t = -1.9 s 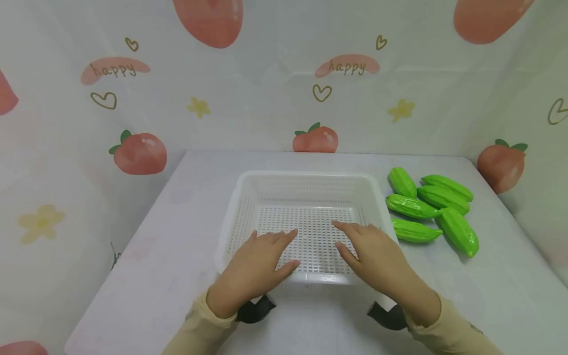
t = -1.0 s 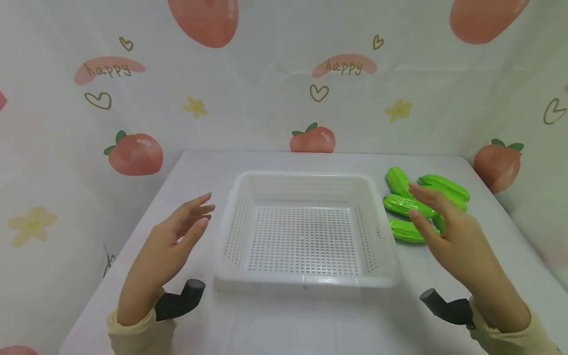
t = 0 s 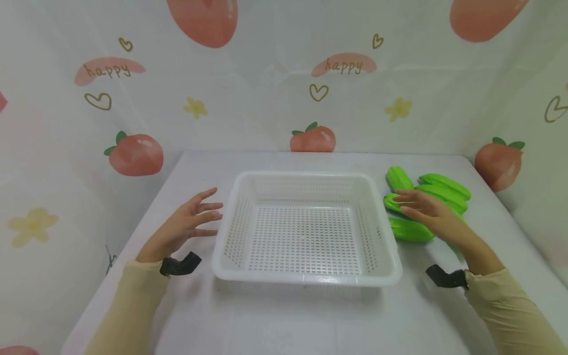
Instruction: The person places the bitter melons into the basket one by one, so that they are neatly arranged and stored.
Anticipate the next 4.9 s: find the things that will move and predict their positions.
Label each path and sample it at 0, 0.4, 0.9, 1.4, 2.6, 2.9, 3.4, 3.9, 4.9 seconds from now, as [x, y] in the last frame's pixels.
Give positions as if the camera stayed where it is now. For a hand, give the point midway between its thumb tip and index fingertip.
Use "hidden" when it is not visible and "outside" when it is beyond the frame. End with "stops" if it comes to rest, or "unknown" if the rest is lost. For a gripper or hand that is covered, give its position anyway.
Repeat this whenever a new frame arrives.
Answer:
green bitter melon: [412, 231] [412, 231] [409, 230] [410, 230] [409, 219] [409, 202] [386, 170] [334, 168] [285, 215]
left hand: [214, 202] [217, 207] [221, 209] stops
right hand: [399, 203] [394, 213] [396, 219] [395, 223] [402, 215] [405, 196] [380, 163] [333, 159] [281, 198]

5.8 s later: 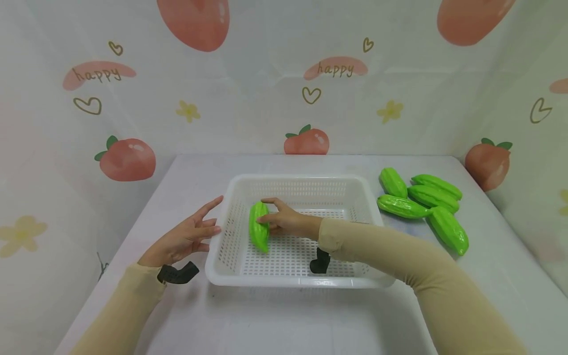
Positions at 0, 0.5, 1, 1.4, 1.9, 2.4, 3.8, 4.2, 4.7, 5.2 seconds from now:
right hand: [257, 211] [248, 210] [247, 212] [248, 211] [248, 211] [248, 211] [251, 210] [257, 202] [283, 192] [321, 167]

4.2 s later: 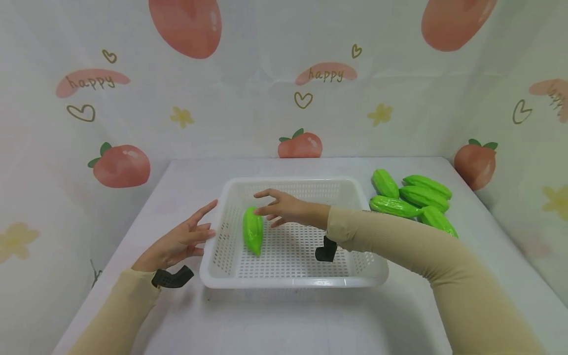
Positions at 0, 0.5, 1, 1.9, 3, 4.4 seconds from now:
green bitter melon: [438, 221] [438, 221] [438, 221] [438, 221] [436, 226] [449, 217]
right hand: [252, 205] [277, 194] [314, 169] [412, 173] [441, 214] [447, 207]

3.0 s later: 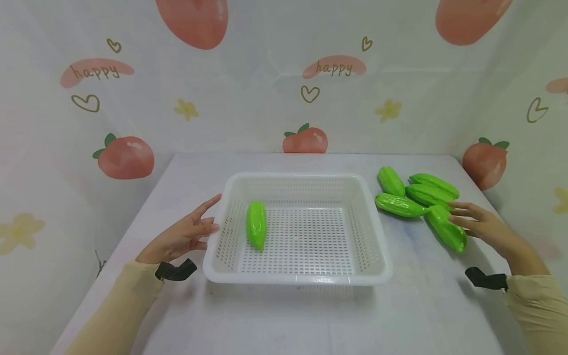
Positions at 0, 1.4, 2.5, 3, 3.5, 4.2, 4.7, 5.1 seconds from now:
green bitter melon: [446, 228] [461, 219] [425, 167] [382, 163] [333, 171] [300, 198] [288, 213] [282, 220]
right hand: [449, 214] [455, 207] [424, 152] [378, 148] [330, 157] [296, 186] [282, 202] [275, 208]

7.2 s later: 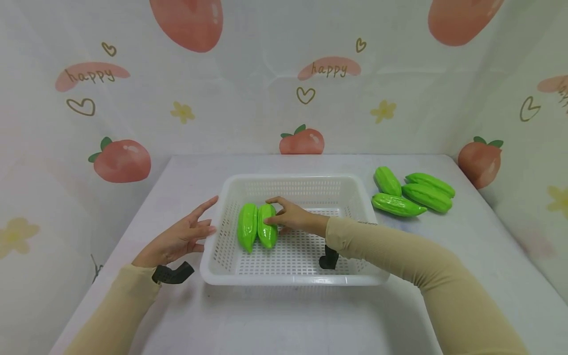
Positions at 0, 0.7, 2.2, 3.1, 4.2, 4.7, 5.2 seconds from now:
right hand: [261, 213] [262, 212] [269, 202] [301, 155] [386, 149] [390, 180] [392, 187]

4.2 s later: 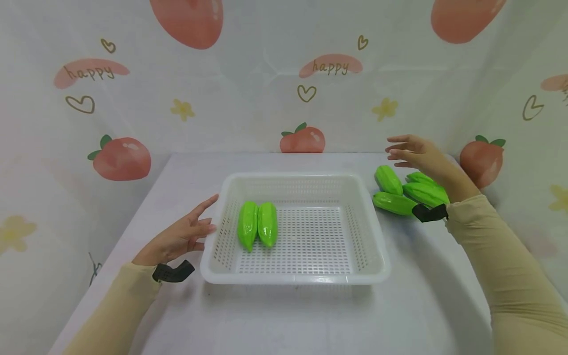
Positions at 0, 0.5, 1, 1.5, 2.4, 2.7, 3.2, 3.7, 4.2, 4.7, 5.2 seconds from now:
green bitter melon: [397, 204] [397, 204] [402, 204] [400, 205] [397, 205] [395, 198] [386, 178] [366, 153] [338, 154] [313, 177] [298, 195]
right hand: [388, 148] [392, 179] [393, 187] [396, 194] [396, 194] [394, 186] [385, 163] [368, 137] [343, 135] [316, 159] [295, 178]

